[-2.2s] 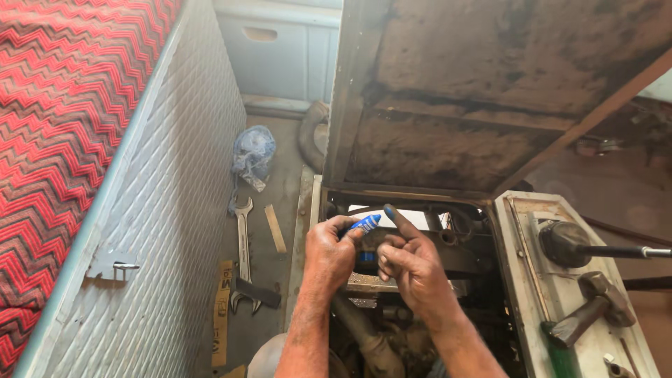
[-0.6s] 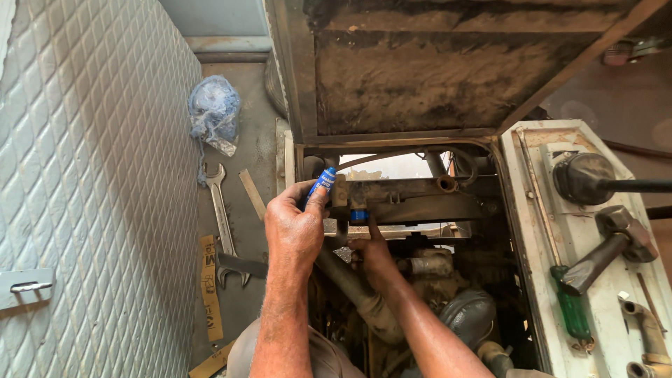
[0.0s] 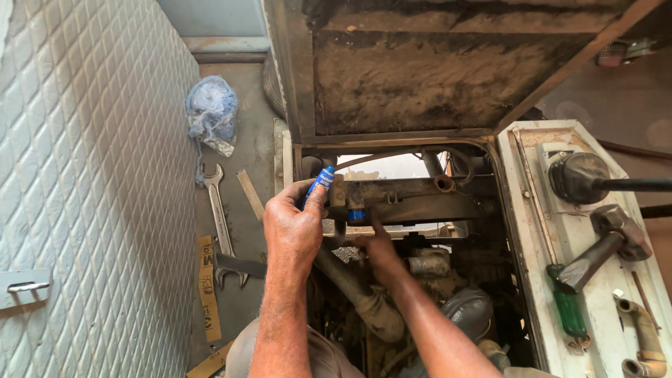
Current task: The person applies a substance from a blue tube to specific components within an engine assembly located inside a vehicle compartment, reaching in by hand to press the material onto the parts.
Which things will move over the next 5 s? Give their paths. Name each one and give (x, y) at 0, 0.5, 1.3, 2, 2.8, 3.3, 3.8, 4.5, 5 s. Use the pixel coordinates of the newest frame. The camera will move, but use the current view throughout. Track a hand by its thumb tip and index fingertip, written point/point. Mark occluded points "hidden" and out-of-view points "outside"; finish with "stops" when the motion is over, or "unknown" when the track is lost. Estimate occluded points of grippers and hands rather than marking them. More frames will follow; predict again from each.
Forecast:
small blue tube: (321, 182) (322, 183) (322, 181) (307, 177) (296, 174) (297, 178) (302, 174) (313, 179) (314, 179)
left hand: (324, 184)/(321, 181) (323, 185)/(320, 182) (324, 186)/(321, 182) (307, 177)/(304, 175) (295, 175)/(295, 175) (294, 176)/(296, 174) (299, 176)/(299, 173) (313, 182)/(312, 178) (315, 184)/(314, 178)
right hand: (354, 241)/(371, 209) (351, 245)/(371, 210) (347, 242)/(363, 212) (357, 253)/(365, 209) (362, 243)/(356, 227) (338, 247)/(335, 233) (343, 256)/(343, 241) (355, 255)/(357, 212) (340, 244)/(371, 209)

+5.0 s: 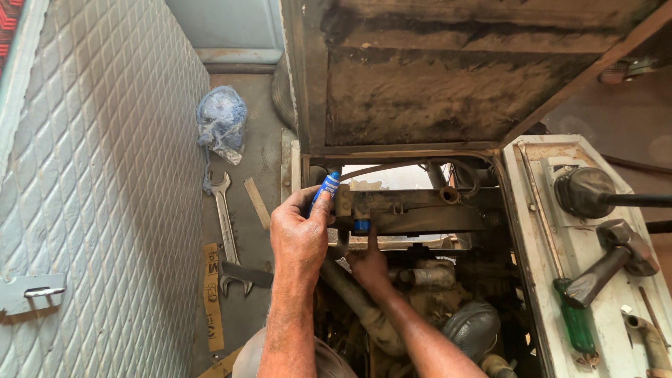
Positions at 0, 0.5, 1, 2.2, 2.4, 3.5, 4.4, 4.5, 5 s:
right hand: (347, 252)/(378, 218) (360, 237)/(362, 234) (371, 233)/(360, 235) (358, 265)/(370, 219) (347, 256)/(378, 218) (352, 261)/(352, 220) (348, 249)/(364, 216) (350, 252)/(363, 221) (365, 233)/(357, 236)

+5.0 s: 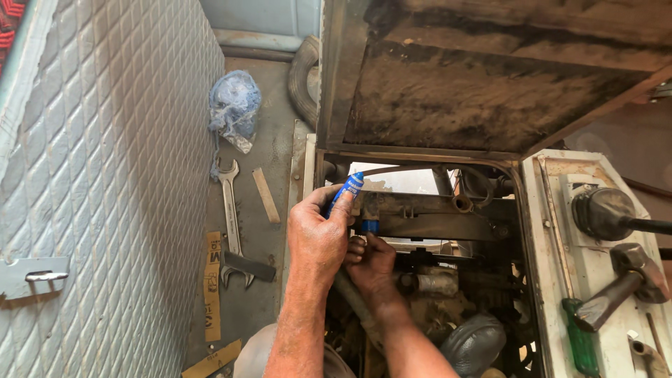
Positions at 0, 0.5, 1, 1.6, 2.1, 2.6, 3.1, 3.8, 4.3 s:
small blue tube: (350, 187) (349, 183) (338, 179) (342, 182) (348, 180) stops
left hand: (350, 192)/(350, 189) (350, 186)/(348, 182) (338, 178)/(335, 177) (344, 184)/(341, 180) (351, 183)/(346, 179) stops
right hand: (372, 233)/(363, 236) (347, 248)/(349, 223) (382, 233)/(365, 223) (370, 249)/(366, 236) (361, 257)/(380, 218) (359, 244)/(375, 219) (370, 230)/(360, 228) (353, 250)/(389, 218) (360, 259)/(388, 219)

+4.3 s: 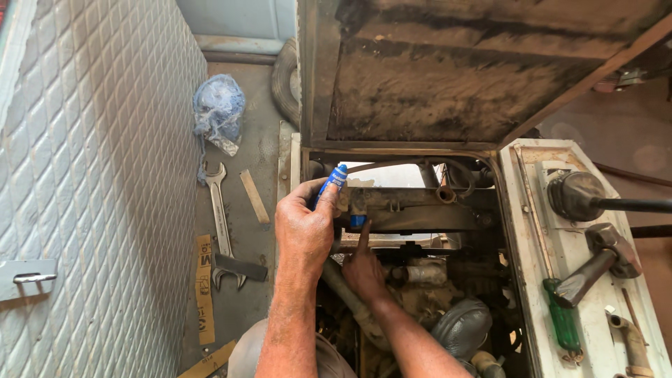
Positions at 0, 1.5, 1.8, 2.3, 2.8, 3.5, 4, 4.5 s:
right hand: (349, 258)/(375, 218) (351, 248)/(364, 217) (352, 249)/(363, 218) (354, 252)/(361, 223) (359, 258)/(360, 227) (353, 248)/(373, 223) (349, 247)/(366, 219) (353, 247)/(356, 222)

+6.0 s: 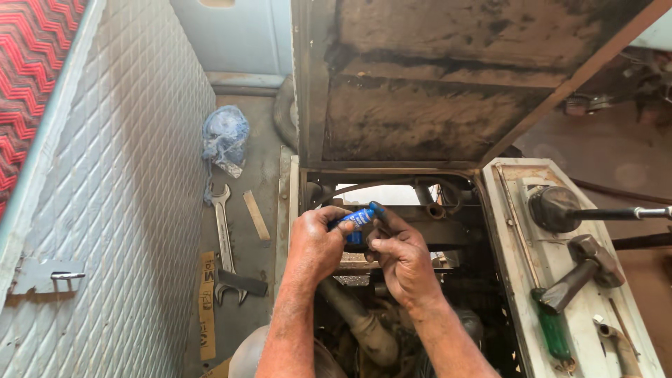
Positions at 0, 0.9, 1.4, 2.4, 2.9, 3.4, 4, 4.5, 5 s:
small blue tube: (356, 218) (356, 221) (336, 201) (336, 202) (336, 201) (337, 203) (335, 205) (317, 188) (304, 185)
left hand: (351, 222)/(348, 213) (354, 222)/(347, 215) (336, 203)/(327, 200) (338, 202)/(329, 199) (337, 201)/(330, 199) (338, 203)/(331, 201) (336, 206)/(331, 204) (316, 189)/(311, 187) (304, 185)/(301, 185)
right hand: (377, 241)/(371, 208) (380, 246)/(374, 219) (359, 261)/(374, 235) (358, 265)/(365, 232) (357, 261)/(365, 232) (350, 260)/(356, 237) (356, 241)/(344, 240) (354, 256)/(367, 227) (348, 259)/(345, 229)

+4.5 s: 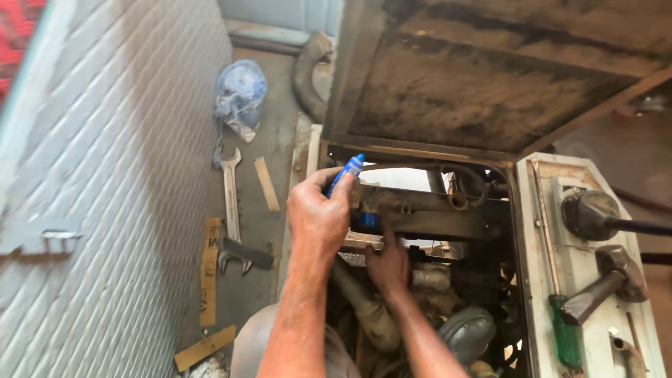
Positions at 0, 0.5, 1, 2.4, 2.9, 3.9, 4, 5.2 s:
small blue tube: (349, 171) (334, 166) (336, 170) (347, 174) (352, 178) (350, 171) stops
left hand: (348, 173)/(341, 169) (336, 167)/(330, 165) (336, 170)/(332, 169) (348, 177)/(343, 175) (353, 179)/(347, 176) (350, 175)/(344, 170) stops
right hand: (367, 247)/(386, 219) (361, 250)/(362, 218) (338, 227)/(326, 224) (363, 243)/(366, 226) (364, 230)/(356, 227) (366, 260)/(382, 214) (366, 258)/(383, 213) (360, 250)/(364, 215)

